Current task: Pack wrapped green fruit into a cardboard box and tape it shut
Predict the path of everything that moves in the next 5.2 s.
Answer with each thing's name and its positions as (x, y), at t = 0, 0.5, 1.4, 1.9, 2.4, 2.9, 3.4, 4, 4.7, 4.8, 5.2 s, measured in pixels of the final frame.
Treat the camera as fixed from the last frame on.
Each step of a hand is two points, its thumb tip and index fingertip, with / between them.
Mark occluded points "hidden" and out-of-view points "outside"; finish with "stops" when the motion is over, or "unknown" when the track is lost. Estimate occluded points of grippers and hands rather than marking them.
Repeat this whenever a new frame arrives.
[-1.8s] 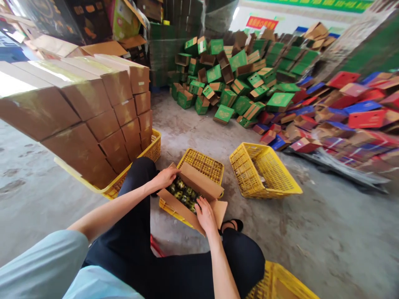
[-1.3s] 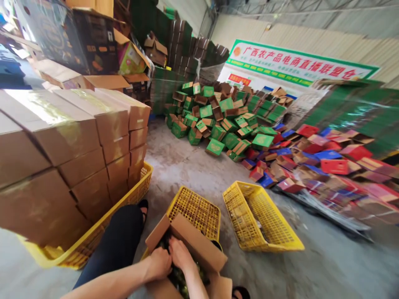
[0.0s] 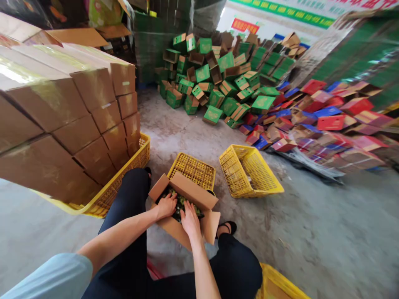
left hand: (173, 209)/(176, 202) (173, 209)/(177, 200) (167, 173)/(165, 161) (165, 184)/(165, 184) (170, 177)/(168, 184) (171, 185)/(171, 182) (173, 189)/(172, 187) stops
right hand: (183, 211)/(184, 201) (178, 211)/(176, 203) (215, 231)/(222, 228) (217, 216)/(214, 215) (222, 216)/(218, 217) (222, 218)/(219, 217) (223, 218)/(220, 213) (226, 217)/(219, 218) (213, 220)/(210, 215) (212, 221)/(209, 214) (210, 222)/(208, 214)

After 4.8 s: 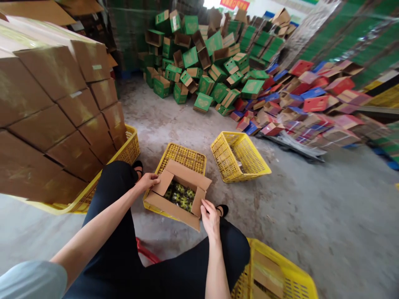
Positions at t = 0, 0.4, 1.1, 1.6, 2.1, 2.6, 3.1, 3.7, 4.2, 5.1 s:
left hand: (162, 181)/(161, 180) (161, 181)/(162, 178) (158, 181)/(163, 177) (162, 170)/(163, 178) (161, 168)/(163, 178) (163, 184)/(163, 178) (161, 183)/(163, 177) (161, 183)/(164, 177) (161, 183)/(163, 176) (162, 178)/(161, 178)
right hand: (203, 205)/(200, 199) (201, 206)/(200, 199) (202, 208)/(199, 201) (197, 218)/(199, 204) (199, 208)/(200, 205) (198, 208)/(202, 200) (203, 200)/(209, 194) (213, 190)/(209, 188) (205, 194)/(205, 191) (202, 196)/(204, 194)

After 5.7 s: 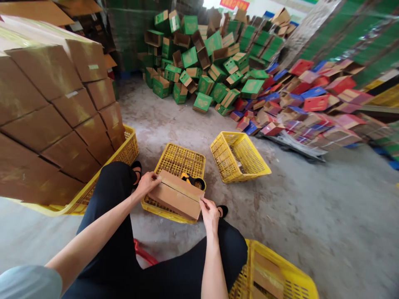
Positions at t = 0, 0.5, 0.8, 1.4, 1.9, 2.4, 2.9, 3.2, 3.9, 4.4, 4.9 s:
yellow tape dispenser: (194, 181) (194, 181) (194, 181) (194, 181) (194, 181) (194, 181) (194, 181) (194, 181) (191, 178) (194, 174) (184, 185)
left hand: (159, 180)/(157, 178) (159, 179)/(157, 176) (162, 180)/(160, 178) (163, 182)/(160, 182) (163, 181)/(161, 181) (163, 179)/(159, 174) (166, 183)/(163, 170) (169, 203)/(169, 176) (170, 205)/(174, 184) stops
right hand: (202, 200)/(200, 198) (200, 203)/(199, 199) (200, 203)/(200, 200) (197, 201)/(200, 194) (201, 201)/(201, 197) (197, 200)/(201, 193) (184, 200)/(202, 193) (184, 200)/(202, 193) (190, 184)/(192, 184) (194, 177)/(198, 177) (184, 181)/(186, 187)

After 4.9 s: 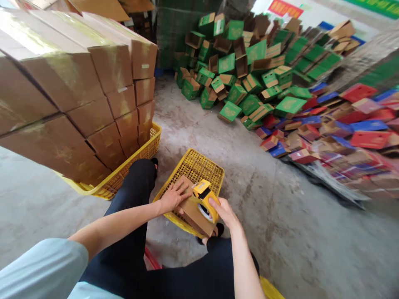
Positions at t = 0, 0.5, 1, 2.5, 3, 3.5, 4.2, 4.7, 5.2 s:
yellow tape dispenser: (206, 202) (205, 200) (203, 199) hidden (196, 195) (197, 194) (194, 191) stops
left hand: (183, 214)/(191, 194) (184, 187)/(188, 184) (192, 188)/(190, 188) (189, 182)/(186, 182) (185, 179)/(182, 180) (183, 178)/(183, 180) (170, 173)/(171, 174) (171, 177)/(171, 178) (174, 183)/(174, 177)

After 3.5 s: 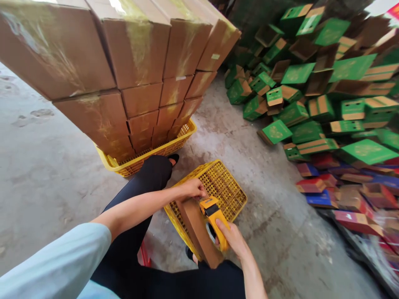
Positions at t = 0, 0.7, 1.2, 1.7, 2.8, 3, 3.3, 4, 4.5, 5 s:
small brown cardboard box: (199, 231) (199, 231) (199, 231) (198, 227) (201, 229) (202, 230) (204, 230) (202, 234) (205, 236) (207, 238)
yellow tape dispenser: (215, 223) (213, 219) (210, 215) (210, 217) (214, 226) (214, 227) (214, 228) (224, 250) (224, 250) (228, 261)
left hand: (203, 196)/(202, 197) (192, 183)/(192, 185) (190, 186)/(189, 187) (191, 194)/(192, 187) (197, 210)/(200, 194) (197, 209)/(200, 193) (194, 226)/(205, 201) (190, 231)/(206, 207) (191, 242)/(211, 218) (191, 238)/(212, 219)
right hand: (215, 218)/(215, 230) (211, 214)/(213, 226) (208, 210)/(211, 222) (209, 212)/(212, 224) (213, 219)/(213, 232) (214, 222)/(216, 235) (212, 222)/(212, 235) (225, 246)/(221, 256) (223, 244)/(221, 254) (227, 255)/(224, 264)

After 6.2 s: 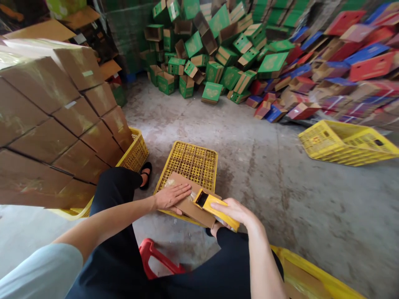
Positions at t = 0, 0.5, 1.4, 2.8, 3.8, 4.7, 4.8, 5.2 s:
small brown cardboard box: (190, 200) (188, 200) (189, 200) (191, 192) (192, 190) (192, 191) (192, 191) (195, 193)
yellow tape dispenser: (216, 209) (217, 209) (223, 216) (226, 225) (231, 233) (236, 241) (236, 240) (233, 236)
left hand: (181, 214)/(191, 191) (188, 219)/(197, 198) (194, 225)/(203, 199) (199, 222)/(209, 200) (211, 222)/(214, 198) (209, 217)/(215, 196) (209, 218)/(214, 197) (190, 179)/(186, 167)
right hand: (212, 204)/(217, 213) (211, 204)/(213, 210) (218, 211)/(225, 221) (225, 220)/(225, 232) (229, 227)/(228, 237) (234, 233)/(236, 245) (233, 230)/(234, 243) (228, 227)/(232, 242)

